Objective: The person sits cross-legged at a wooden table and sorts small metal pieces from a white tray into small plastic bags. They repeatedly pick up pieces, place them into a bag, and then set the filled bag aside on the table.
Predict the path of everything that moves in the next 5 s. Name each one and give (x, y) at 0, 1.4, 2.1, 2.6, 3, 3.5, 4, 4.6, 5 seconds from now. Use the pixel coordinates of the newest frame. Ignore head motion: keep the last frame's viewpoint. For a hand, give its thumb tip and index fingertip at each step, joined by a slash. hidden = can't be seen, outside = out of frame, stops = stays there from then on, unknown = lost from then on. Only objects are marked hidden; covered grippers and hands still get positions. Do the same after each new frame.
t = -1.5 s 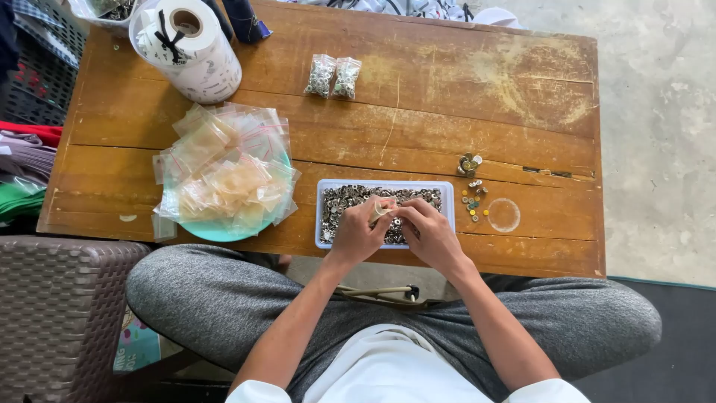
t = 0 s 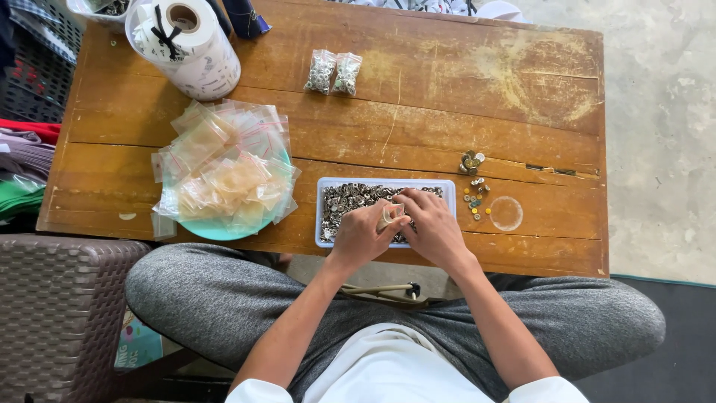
left hand: (406, 218)/(393, 219) (406, 218)/(392, 221) (408, 221)/(393, 219) (408, 220)/(395, 217) (409, 223)/(398, 217) (407, 219)/(397, 217) (405, 215)/(391, 224) (412, 225)/(396, 213) (411, 226)/(401, 206)
right hand: (403, 219)/(396, 199) (410, 204)/(405, 201) (405, 210)/(401, 201) (403, 211)/(400, 204) (416, 201)/(404, 193) (417, 205)/(403, 189) (404, 218)/(396, 209) (415, 202)/(409, 197) (419, 197)/(414, 188)

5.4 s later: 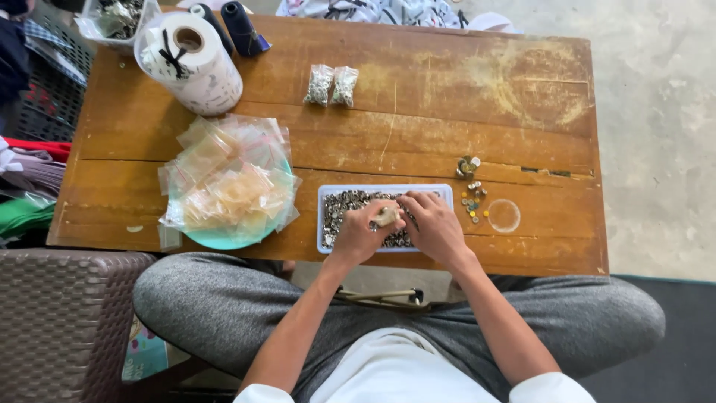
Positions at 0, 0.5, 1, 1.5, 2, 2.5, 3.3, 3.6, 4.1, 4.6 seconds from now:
small clear plastic zip bag: (386, 216) (384, 217) (383, 212) (383, 213) (382, 215) (376, 211) (371, 209) (363, 204) (373, 207) (378, 219)
left hand: (405, 222)/(397, 208) (404, 224)/(395, 214) (404, 216)/(396, 216) (403, 220)/(395, 211) (402, 215)/(390, 210) (390, 211)/(387, 207) (388, 209)/(383, 197) (363, 220)/(369, 190) (388, 213)/(382, 181) (395, 223)/(392, 195)
right hand: (403, 215)/(399, 200) (403, 217)/(399, 201) (396, 222)/(394, 202) (403, 218)/(395, 210) (402, 221)/(400, 219) (401, 214)/(394, 211) (404, 207)/(399, 197) (396, 220)/(394, 206) (400, 221)/(396, 211) (402, 221)/(397, 213)

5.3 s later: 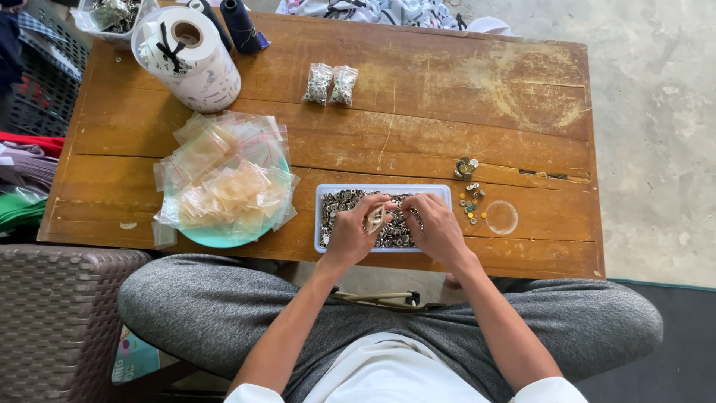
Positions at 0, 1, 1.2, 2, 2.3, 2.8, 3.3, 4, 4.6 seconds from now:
small clear plastic zip bag: (376, 218) (381, 224) (385, 229) (384, 232) (388, 227) (388, 215) (388, 212) (375, 203) (368, 206)
left hand: (393, 217)/(392, 200) (397, 223)/(394, 223) (398, 232)/(393, 229) (398, 234)/(394, 226) (407, 234)/(405, 214) (400, 222)/(400, 209) (400, 230)/(388, 207) (393, 218)/(384, 198) (392, 218)/(371, 207)
right hand: (409, 214)/(402, 210) (411, 216)/(403, 213) (398, 227)/(389, 227) (394, 234)/(384, 233) (403, 223)/(395, 222) (413, 208)/(409, 194) (395, 223)/(405, 218) (402, 218)/(395, 213) (401, 221)/(397, 215)

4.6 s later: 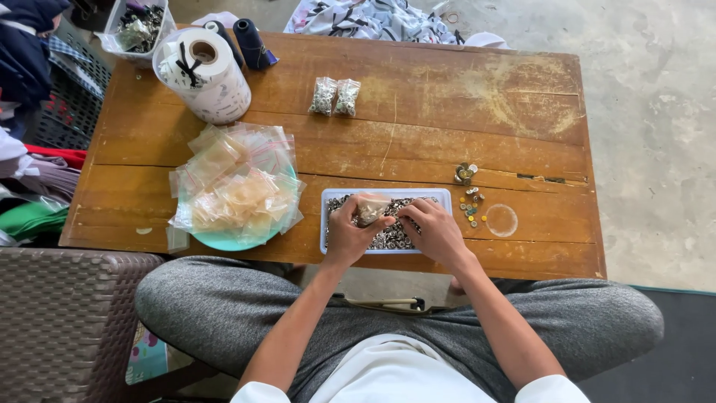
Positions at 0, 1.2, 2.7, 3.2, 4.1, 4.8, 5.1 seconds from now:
small clear plastic zip bag: (371, 207) (377, 210) (389, 217) (387, 214) (389, 215) (384, 201) (380, 201)
left hand: (394, 218)/(374, 208) (394, 208)/(390, 209) (405, 219)/(397, 219) (405, 218)/(389, 223) (407, 225)/(395, 214) (390, 216)/(385, 188) (389, 209)/(383, 190)
right hand: (403, 223)/(399, 218) (401, 214)/(404, 215) (406, 199)/(400, 191) (400, 226)/(392, 208) (407, 209)/(401, 205) (396, 221)/(394, 210) (399, 223)/(396, 216)

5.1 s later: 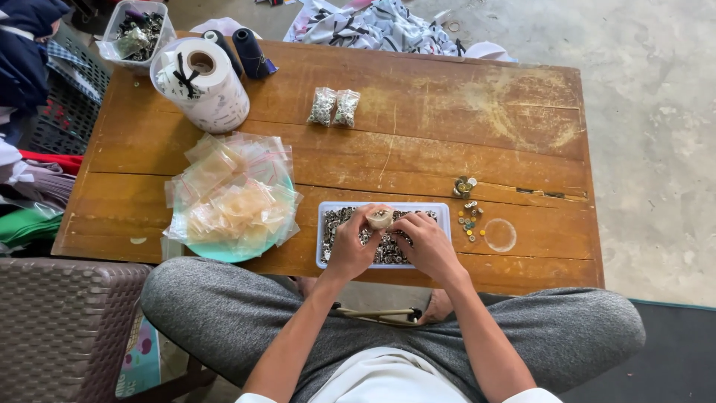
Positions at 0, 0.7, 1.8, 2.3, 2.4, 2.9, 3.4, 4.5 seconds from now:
small clear plastic zip bag: (378, 218) (378, 219) (386, 229) (382, 225) (382, 226) (388, 236) (384, 235) (371, 228)
left hand: (387, 227)/(381, 206) (393, 229)/(383, 221) (399, 240)/(388, 236) (397, 233)/(388, 230) (399, 234)/(388, 221) (406, 244)/(397, 234) (399, 237)/(397, 230) (388, 226)/(381, 223)
right hand: (397, 238)/(394, 231) (400, 232)/(394, 229) (400, 233)/(400, 233) (400, 229)/(398, 229) (401, 228)/(396, 225) (398, 228)/(396, 222) (402, 219)/(399, 214) (382, 245)/(384, 239)

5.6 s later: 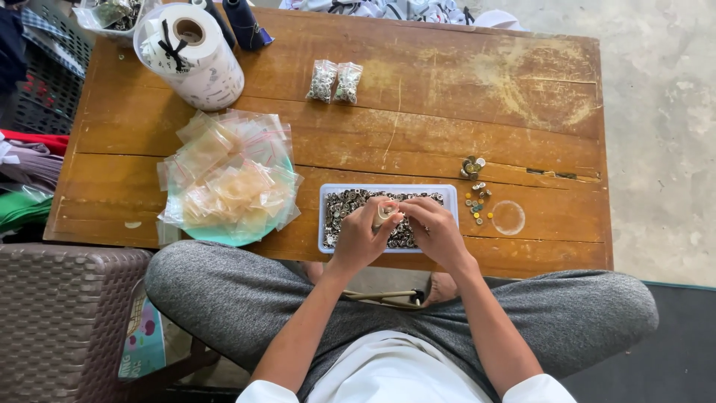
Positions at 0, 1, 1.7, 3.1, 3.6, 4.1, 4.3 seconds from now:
small clear plastic zip bag: (385, 214) (388, 214) (387, 215) (381, 207) (375, 205) (396, 225) (398, 222)
left hand: (401, 217)/(394, 208) (405, 220)/(397, 209) (404, 220)/(396, 210) (393, 210)/(390, 195) (391, 206)/(386, 205) (412, 232)/(402, 217) (410, 231)/(402, 216)
right hand: (411, 214)/(392, 207) (416, 209)/(398, 196) (404, 213)/(395, 211) (403, 219)/(395, 216) (402, 216)/(394, 210) (408, 222)/(403, 214) (411, 219)/(407, 209)

